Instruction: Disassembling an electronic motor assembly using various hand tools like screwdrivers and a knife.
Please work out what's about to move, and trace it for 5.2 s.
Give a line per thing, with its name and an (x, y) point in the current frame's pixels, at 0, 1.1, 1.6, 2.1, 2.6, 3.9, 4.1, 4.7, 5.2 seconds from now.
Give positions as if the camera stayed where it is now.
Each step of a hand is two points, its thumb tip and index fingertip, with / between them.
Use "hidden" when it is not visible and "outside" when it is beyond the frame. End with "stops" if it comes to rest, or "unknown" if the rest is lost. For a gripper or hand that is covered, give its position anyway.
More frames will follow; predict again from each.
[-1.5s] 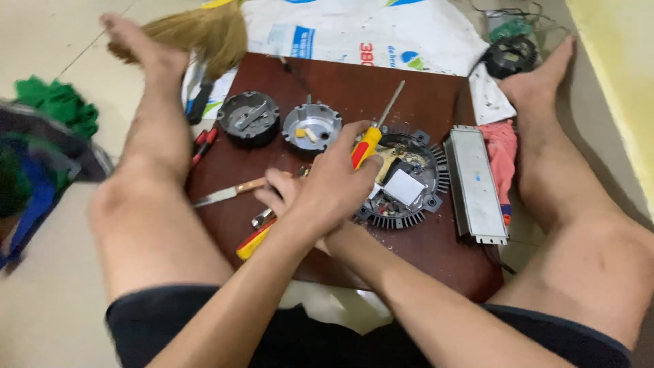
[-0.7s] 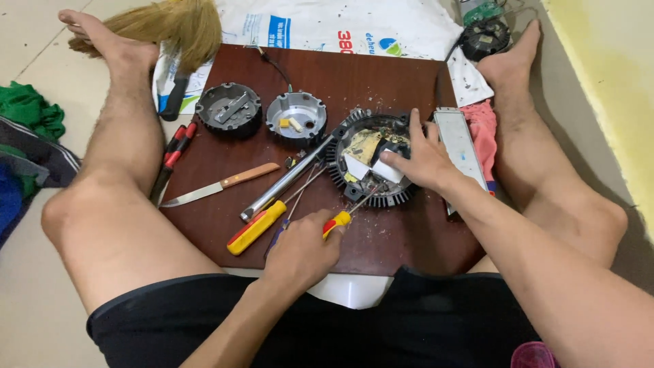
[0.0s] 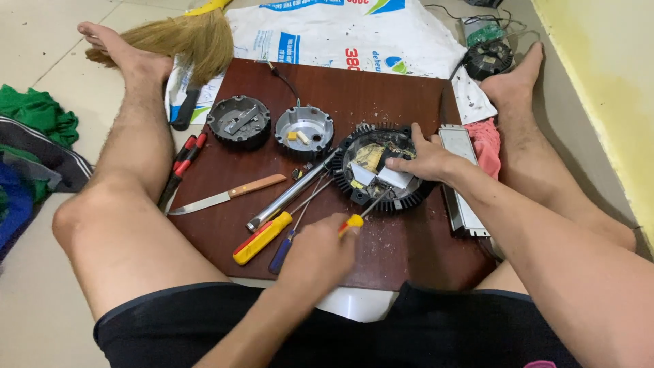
yellow and red screwdriver: (355, 222) (367, 226) (360, 234) (357, 204) (360, 192) (370, 190) (369, 193) (366, 203) (368, 207)
left hand: (351, 235)/(348, 227) (370, 234)/(372, 246) (364, 244)/(351, 243) (356, 211)/(349, 206) (361, 201)/(354, 191) (370, 199)/(354, 203) (375, 215)/(366, 216) (371, 194)/(369, 209) (368, 194)/(370, 210)
right hand: (389, 159)/(416, 126) (394, 161)/(421, 125) (391, 164)/(421, 125) (394, 151)/(422, 126) (393, 151)/(422, 130) (395, 154)/(422, 136) (394, 153)/(422, 133) (399, 151)/(428, 130) (400, 153)/(426, 130)

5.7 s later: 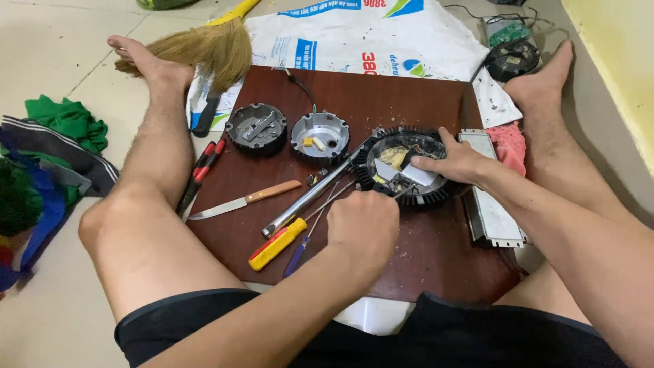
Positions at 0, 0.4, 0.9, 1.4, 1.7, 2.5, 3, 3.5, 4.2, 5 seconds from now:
yellow and red screwdriver: (391, 199) (387, 216) (384, 210) (382, 223) (386, 207) (381, 209) (389, 226) (385, 218) (374, 226) (366, 225)
left hand: (378, 226)/(371, 217) (383, 203)/(387, 216) (365, 227)/(365, 213) (379, 211)/(387, 224) (369, 227)/(368, 212) (368, 230)/(363, 214) (390, 215)/(389, 228) (381, 227)/(370, 222) (377, 237)/(369, 237) (370, 232)/(365, 225)
right hand: (416, 155)/(442, 131) (415, 156)/(443, 130) (416, 157)/(444, 131) (416, 158)/(444, 130) (415, 157)/(444, 128) (415, 156)/(443, 126) (414, 159)/(442, 127) (416, 159)/(444, 128) (416, 159)/(447, 123) (418, 160)/(456, 129)

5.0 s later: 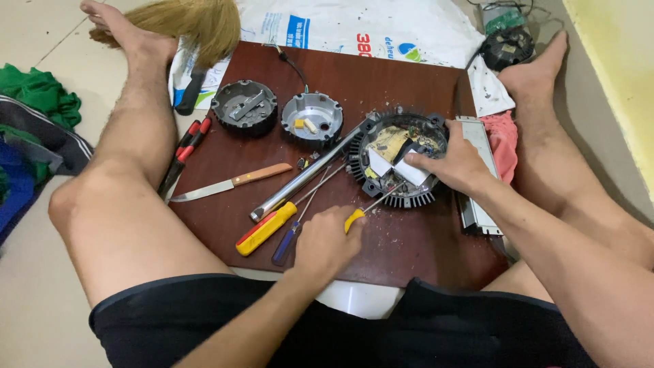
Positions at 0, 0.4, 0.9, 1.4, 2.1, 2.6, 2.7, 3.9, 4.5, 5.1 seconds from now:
yellow and red screwdriver: (357, 215) (370, 221) (362, 205) (315, 227) (319, 230) (370, 220) (368, 218) (373, 208) (381, 204) (396, 224)
left hand: (360, 222)/(356, 215) (367, 211)/(371, 226) (367, 212)/(353, 212) (314, 237)/(309, 224) (322, 241)/(318, 227) (369, 230)/(364, 229) (369, 230)/(363, 224) (373, 217)/(369, 219) (381, 215)/(374, 222) (388, 215)/(398, 222)
right hand: (410, 149)/(449, 118) (410, 150)/(450, 118) (421, 150)/(459, 134) (420, 162)/(445, 141) (411, 125)/(434, 119) (421, 121)/(441, 125) (421, 121)/(441, 125) (421, 121)/(438, 124) stops

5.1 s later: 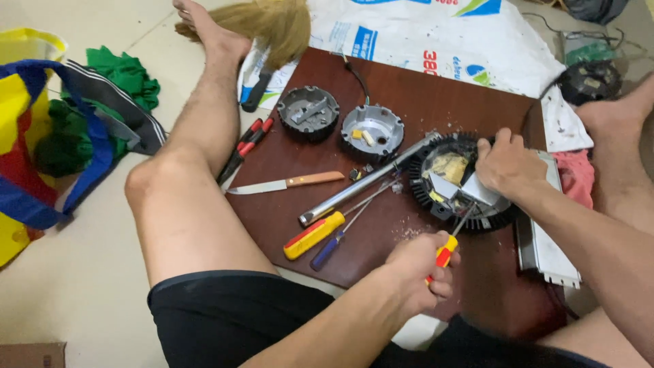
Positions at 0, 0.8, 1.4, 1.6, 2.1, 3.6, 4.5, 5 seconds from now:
yellow and red screwdriver: (449, 246) (446, 248) (433, 239) (439, 249) (430, 244) (402, 223) (409, 196) (379, 181)
round black finned motor housing: (463, 182) (467, 183) (470, 183) (470, 188) (466, 186) (470, 182) (448, 192) (427, 216)
left hand: (440, 235)/(451, 245) (444, 237)/(453, 250) (432, 250)/(422, 251) (434, 241)/(443, 252) (430, 255)/(418, 252) (404, 232)/(395, 218) (406, 195)/(401, 183) (375, 177)/(371, 170)
right hand: (485, 141)/(502, 144) (498, 145)/(517, 149) (507, 148)/(528, 152) (506, 151)/(528, 155) (506, 152)/(532, 154) (477, 216)/(514, 188) (490, 177)/(484, 149) (432, 149)/(422, 137)

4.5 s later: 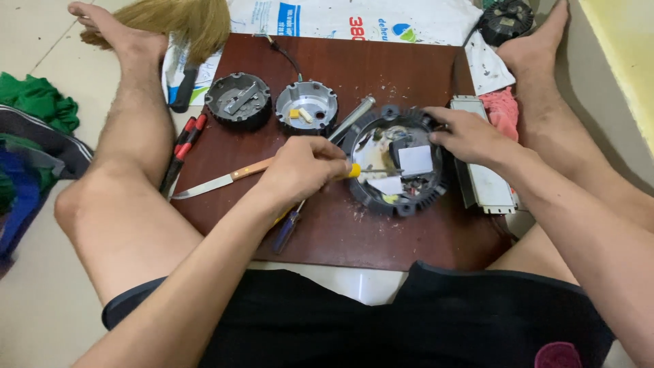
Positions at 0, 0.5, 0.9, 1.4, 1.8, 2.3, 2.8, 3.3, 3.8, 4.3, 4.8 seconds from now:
yellow and red screwdriver: (353, 170) (319, 161) (315, 155) (336, 161) (341, 148) (343, 156) (346, 165) (330, 153) (347, 142) hidden hidden
round black finned motor housing: (395, 159) (378, 186) (378, 181) (387, 184) (379, 180) (391, 201) (375, 183) (379, 183) (384, 183) (388, 190) (366, 153)
left hand: (348, 170)/(344, 159) (314, 158)/(310, 151) (310, 151)/(308, 147) (333, 153)/(324, 157) (344, 146)/(328, 146) (422, 117)/(417, 119) (345, 162)/(331, 168) (331, 146)/(320, 152) (353, 136)/(333, 141) (376, 107)/(376, 110) (428, 119)/(427, 126)
right hand: (429, 138)/(421, 112) (369, 120)/(359, 111) (410, 142)/(415, 151) (400, 165)/(422, 154) (382, 216)/(427, 164) (383, 217)/(429, 165) (386, 212)/(425, 161) (388, 212)/(428, 160) (371, 191)/(405, 139) (369, 191)/(408, 138) (403, 146)/(431, 95)

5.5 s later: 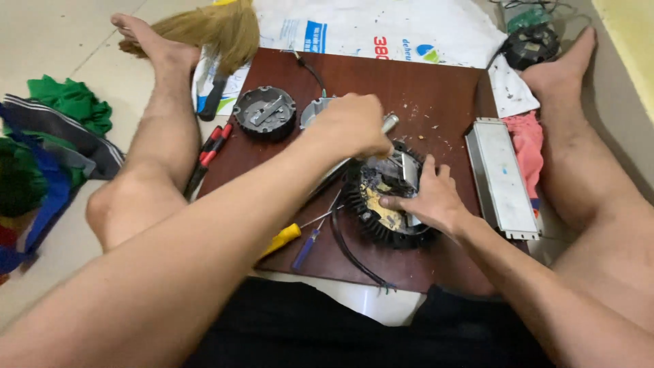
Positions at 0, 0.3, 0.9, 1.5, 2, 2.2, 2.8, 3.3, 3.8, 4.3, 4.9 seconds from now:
yellow and red screwdriver: (389, 155) (383, 157) (374, 160) (361, 164) (314, 161) (311, 164) (313, 195) (313, 193) (294, 185) stops
round black finned motor housing: (391, 194) (403, 205) (385, 203) (387, 199) (427, 193) (413, 192) (424, 180) stops
yellow and red screwdriver: (286, 234) (286, 234) (286, 234) (286, 234) (286, 234) (286, 234) (286, 234) (286, 234) (331, 194) stops
chrome socket wrench tube: (336, 171) (336, 171) (336, 171) (336, 171) (336, 171) (336, 171) (336, 171) (341, 162) (331, 156) stops
left hand: (379, 152)/(369, 139) (399, 141)/(397, 136) (406, 136)/(408, 124) (359, 159)/(359, 151) (312, 161)/(306, 159) (310, 176)/(306, 160) (305, 216)/(305, 198) (317, 221)/(317, 206) (321, 218)/(313, 187) (311, 221)/(307, 197) (224, 160)/(210, 144)
right hand: (381, 202)/(431, 157) (385, 200)/(436, 157) (385, 204)/(431, 165) (386, 155)/(399, 158) (440, 154)/(455, 134) (422, 149)/(446, 123) (455, 137)/(483, 154) (458, 137)/(477, 150) (456, 134)/(467, 152) (426, 173)/(457, 167) (457, 156)/(467, 154)

